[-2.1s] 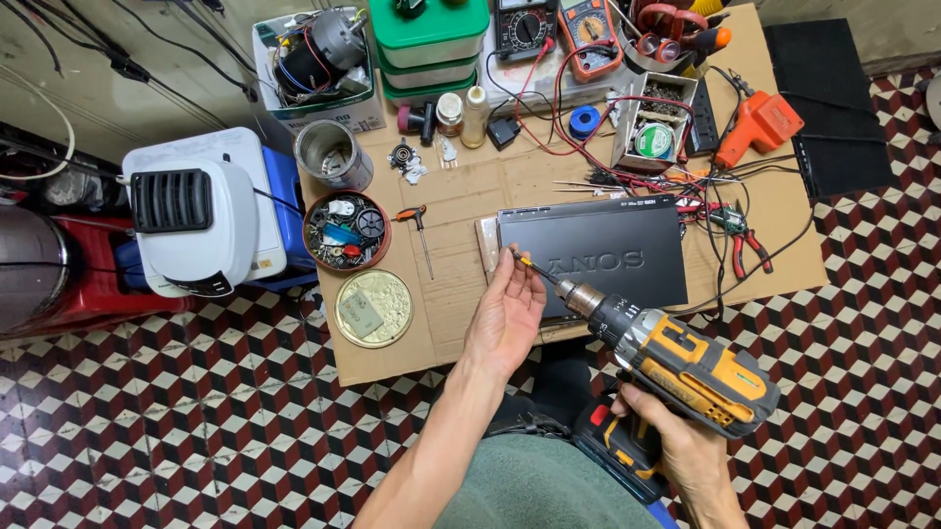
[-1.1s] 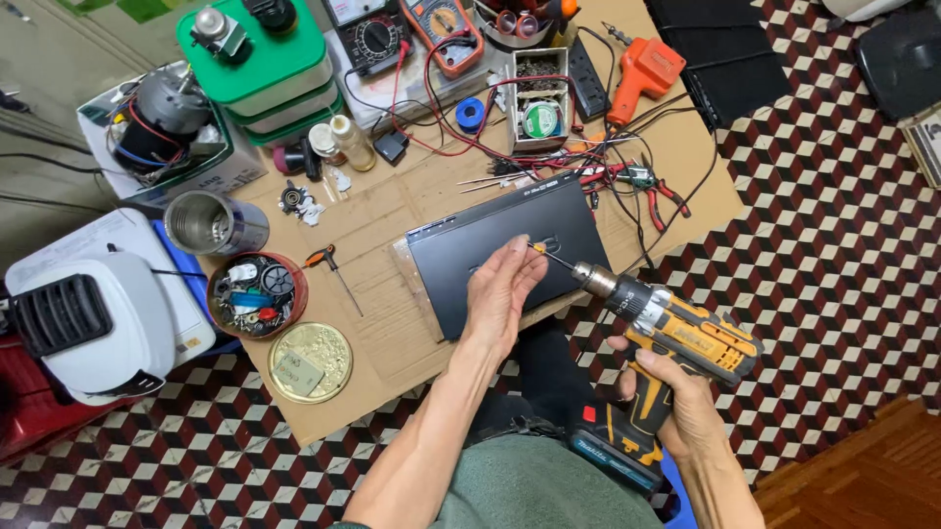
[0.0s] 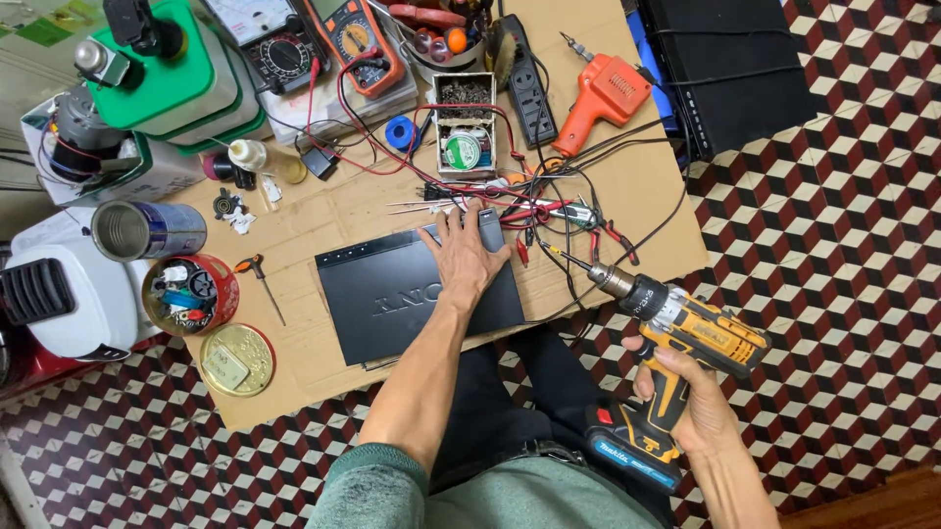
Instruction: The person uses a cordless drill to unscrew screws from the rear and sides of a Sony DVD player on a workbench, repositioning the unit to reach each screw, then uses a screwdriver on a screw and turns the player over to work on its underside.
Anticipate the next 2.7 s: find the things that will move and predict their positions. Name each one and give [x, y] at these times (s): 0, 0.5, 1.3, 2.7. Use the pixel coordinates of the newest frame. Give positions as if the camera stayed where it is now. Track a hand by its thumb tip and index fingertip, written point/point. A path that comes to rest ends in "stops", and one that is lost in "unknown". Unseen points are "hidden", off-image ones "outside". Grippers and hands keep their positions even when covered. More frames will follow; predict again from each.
yellow and black cordless drill: [688, 335] [705, 327] [688, 297] [605, 299]
black Sony DVD player: [419, 291] [422, 302] [419, 351] [393, 365]
left hand: [511, 253]/[476, 205] [511, 252]/[480, 218] [328, 248]/[380, 277] [276, 291]/[340, 297]
right hand: [660, 354]/[647, 329] [669, 339]/[658, 314] [660, 330]/[629, 308] [570, 358]/[557, 334]

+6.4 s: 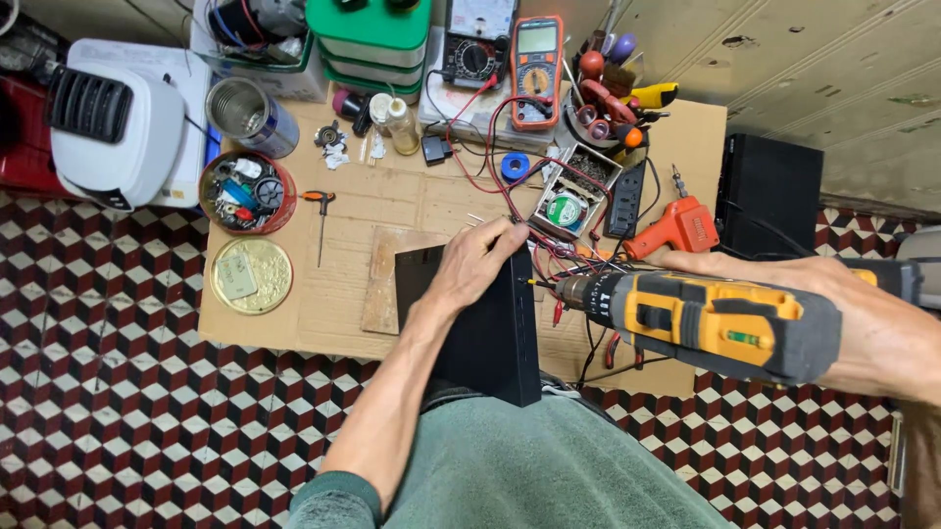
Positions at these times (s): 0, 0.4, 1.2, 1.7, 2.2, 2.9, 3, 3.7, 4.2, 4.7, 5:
yellow and black cordless drill: [713, 320] [752, 350] [687, 380] [577, 325] [520, 339] [545, 346] [563, 344] [674, 351] [689, 355] [699, 355] [727, 368]
black Sony DVD player: [478, 323] [473, 320] [403, 279] [424, 272] [432, 278] [432, 278] [432, 278] [432, 278] [432, 278] [435, 272] [442, 283]
left hand: [518, 227]/[504, 241] [504, 284]/[492, 259] [303, 249]/[331, 260] [334, 285]/[354, 304] [267, 303]/[254, 304] [320, 248]/[335, 243] [354, 247]/[371, 242] [472, 281]/[479, 277] [513, 284]/[520, 276] [486, 356]/[480, 363] [483, 345]/[471, 325]
right hand: [829, 302]/[776, 221] [723, 386]/[727, 363] [651, 404]/[647, 388] [553, 363]/[554, 344] [496, 375]/[501, 350] [498, 372]/[506, 352] [509, 371]/[516, 348] [630, 378]/[627, 354] [646, 379]/[635, 350] [665, 381]/[653, 348] [685, 389]/[675, 355]

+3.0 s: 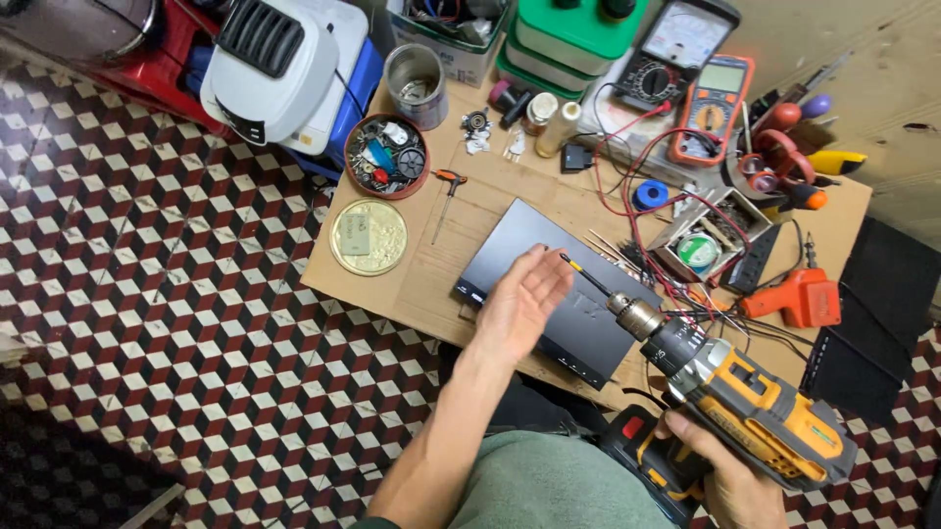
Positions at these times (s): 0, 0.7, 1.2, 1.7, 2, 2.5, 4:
yellow and black cordless drill: [747, 408] [914, 472] [925, 476] [923, 478] outside outside outside
black Sony DVD player: [556, 294] [556, 294] [556, 294] [552, 291] [570, 306] [550, 300] [598, 360]
left hand: [529, 256]/[540, 254] [665, 321]/[665, 317] [694, 332]/[692, 324] [593, 389]/[581, 394] [609, 380]/[601, 357] [644, 339]/[641, 290] [676, 237]/[665, 302]
right hand: [675, 421]/[681, 398] [805, 461]/[800, 434] [817, 465]/[803, 431] [829, 472]/[815, 432] [848, 486]/[836, 445] [824, 526]/[812, 491] outside

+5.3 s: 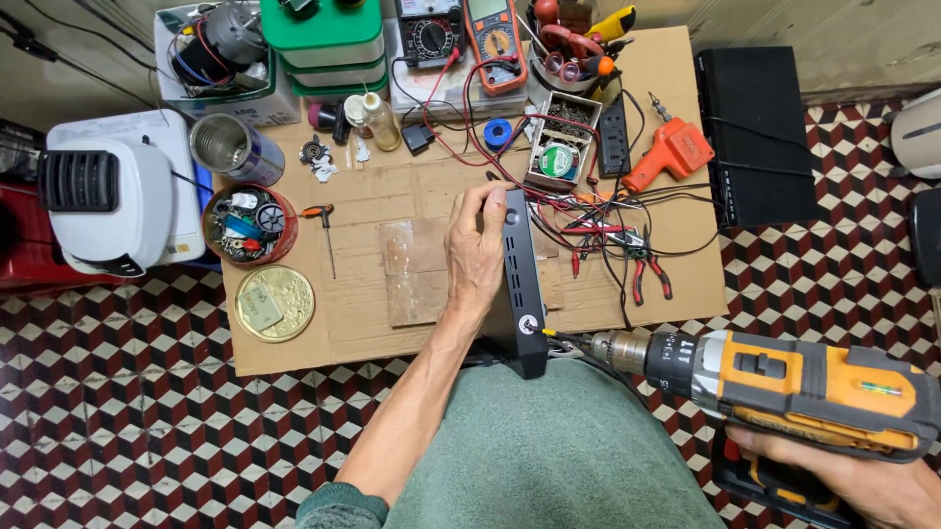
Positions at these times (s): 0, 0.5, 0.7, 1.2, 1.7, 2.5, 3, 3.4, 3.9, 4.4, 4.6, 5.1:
yellow and black cordless drill: hidden hidden hidden [740, 313] [624, 238] [605, 219] stops
black Sony DVD player: [519, 282] [523, 283] [525, 282] [512, 280] [489, 270] [495, 264] [488, 267] [478, 263] [464, 270] [473, 263] [470, 263] [462, 255]
screwdriver with blue and orange handle: [594, 68] [594, 68] [594, 68] [594, 68] [594, 68] [594, 68] [628, 43] [709, 205] [658, 337] [699, 378] [646, 377] [574, 353]
left hand: [498, 195]/[506, 189] [502, 194]/[506, 190] [504, 194]/[510, 189] [500, 202]/[499, 185] [467, 198]/[466, 178] [458, 193]/[456, 175] [457, 195]/[457, 179] [450, 195]/[451, 175] [461, 241]/[480, 228] [467, 310]/[480, 289] [470, 310]/[478, 291] [469, 302]/[473, 293]

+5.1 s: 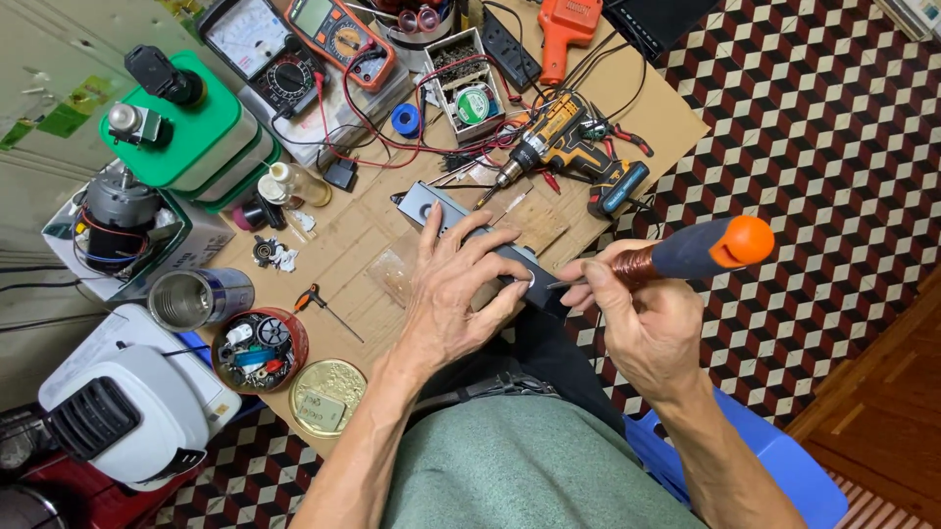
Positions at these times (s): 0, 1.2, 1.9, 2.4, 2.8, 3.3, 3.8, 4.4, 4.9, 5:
screwdriver with blue and orange handle: [647, 263] [664, 282] [623, 282] [663, 294] [685, 303] [685, 306] [667, 296] [661, 280] [675, 289] [674, 289]
right hand: [593, 265]/[579, 273] [605, 271]/[595, 269] [571, 274]/[563, 271] [560, 294]/[562, 282] [567, 294]/[572, 280] [567, 294]/[571, 280] [559, 290]/[564, 271] [555, 289]/[560, 273] [562, 286]/[565, 273] [562, 285]/[566, 274]

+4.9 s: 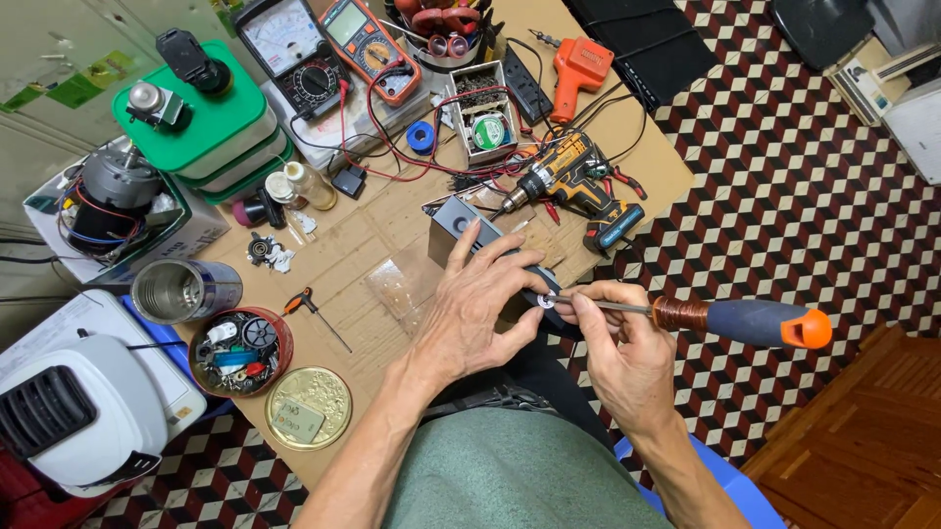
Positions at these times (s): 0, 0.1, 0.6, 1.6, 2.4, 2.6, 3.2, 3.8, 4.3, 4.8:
black Sony DVD player: [497, 264] [497, 265] [497, 264] [499, 266] [504, 258] [506, 258] [508, 254] stops
screwdriver with blue and orange handle: [684, 314] [683, 315] [647, 296] [648, 277] [645, 287] [650, 279] [654, 282] [646, 244] [670, 242] [657, 234]
left hand: [536, 318]/[539, 290] [536, 318]/[539, 291] [534, 317]/[537, 294] [559, 318]/[554, 291] [564, 310]/[561, 283] [562, 305]/[559, 291] [568, 301]/[561, 288] [584, 321]/[577, 240] stops
right hand: [580, 302]/[583, 291] [580, 302]/[584, 292] [566, 297]/[575, 292] [581, 297]/[582, 286] [580, 296]/[578, 288] [583, 299]/[582, 277] [678, 306]/[732, 192] [668, 260]/[675, 203] [682, 224]/[733, 198] [660, 234]/[719, 194]

